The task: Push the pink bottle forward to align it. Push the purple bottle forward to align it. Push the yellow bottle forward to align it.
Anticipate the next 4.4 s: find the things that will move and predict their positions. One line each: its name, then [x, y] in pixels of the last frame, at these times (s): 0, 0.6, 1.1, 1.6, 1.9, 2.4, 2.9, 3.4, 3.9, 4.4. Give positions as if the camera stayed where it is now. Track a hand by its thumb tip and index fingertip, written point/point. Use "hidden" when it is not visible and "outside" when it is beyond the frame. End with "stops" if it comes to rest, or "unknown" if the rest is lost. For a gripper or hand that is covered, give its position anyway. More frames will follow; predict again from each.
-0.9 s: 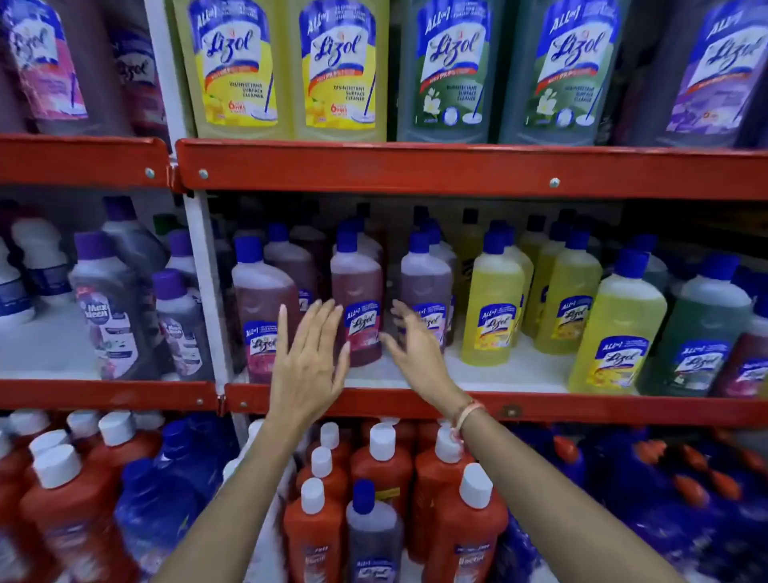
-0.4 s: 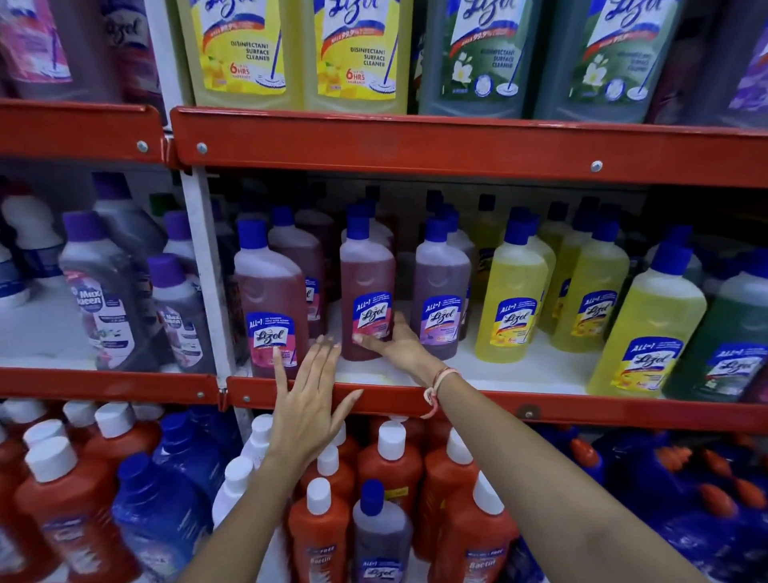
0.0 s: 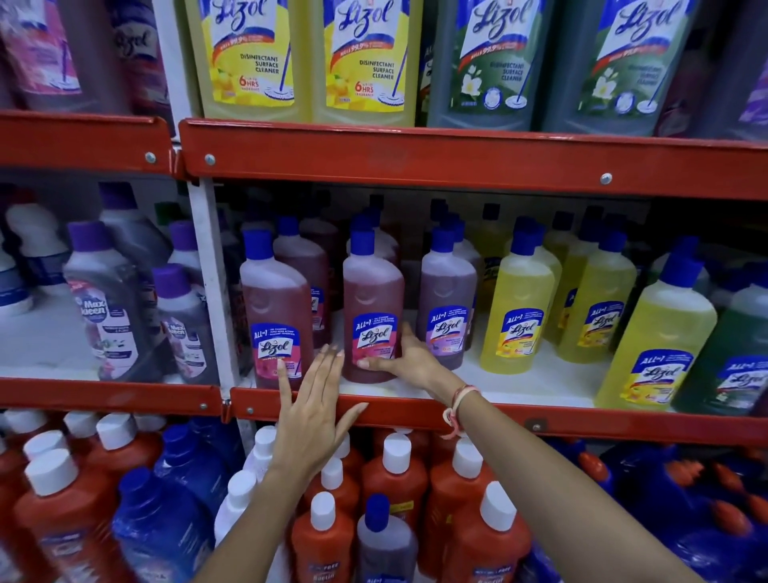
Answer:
small purple Lizol bottle: [446, 301] [446, 301] [446, 301] [447, 305] [454, 319] [462, 328] stops
small yellow Lizol bottle: [518, 305] [518, 305] [518, 305] [518, 305] [518, 305] [518, 305] [518, 305] [522, 308] [540, 329] [547, 330]
left hand: [361, 396]/[335, 355] [358, 399]/[333, 365] [360, 400]/[334, 368] [360, 397]/[333, 362] [361, 398]/[332, 365] [359, 401]/[330, 372] [359, 400]/[330, 369] [358, 400]/[331, 367] [360, 401]/[329, 370] [361, 402]/[336, 388]
right hand: [358, 363]/[386, 330] [366, 385]/[395, 352] [438, 363]/[469, 323] [433, 348]/[457, 324] [442, 366]/[459, 335] [453, 383]/[465, 349] [514, 337]/[545, 314] [517, 336]/[527, 320] [538, 367]/[538, 341] [550, 371]/[578, 357]

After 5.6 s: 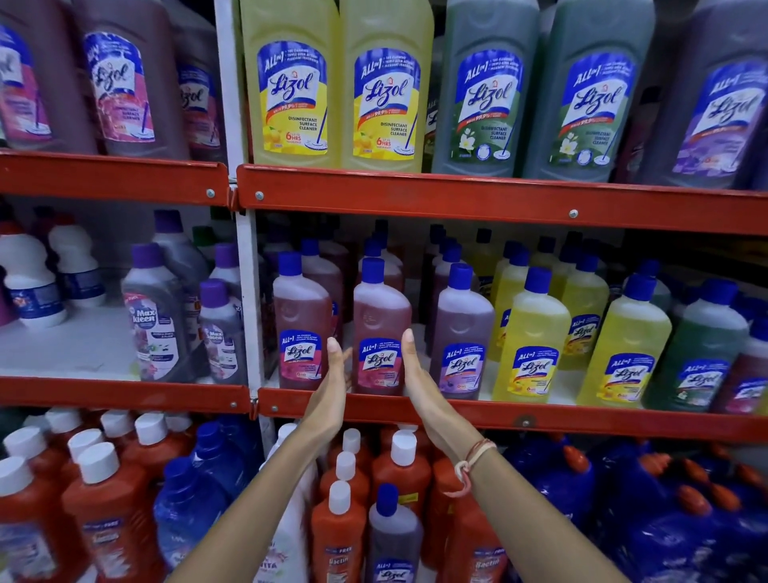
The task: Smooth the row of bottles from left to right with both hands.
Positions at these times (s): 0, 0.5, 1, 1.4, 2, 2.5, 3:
left hand: [334, 337]/[362, 343] [346, 345]/[365, 352] [425, 339]/[440, 355] [434, 340]/[446, 353] [516, 358]/[506, 360] [536, 345]/[547, 352] [531, 349]/[545, 350]
right hand: [404, 326]/[389, 341] [448, 341]/[422, 356] [497, 352]/[478, 353] [509, 349]/[477, 360] [586, 358]/[558, 360] [592, 355]/[561, 356] [605, 352]/[572, 355]

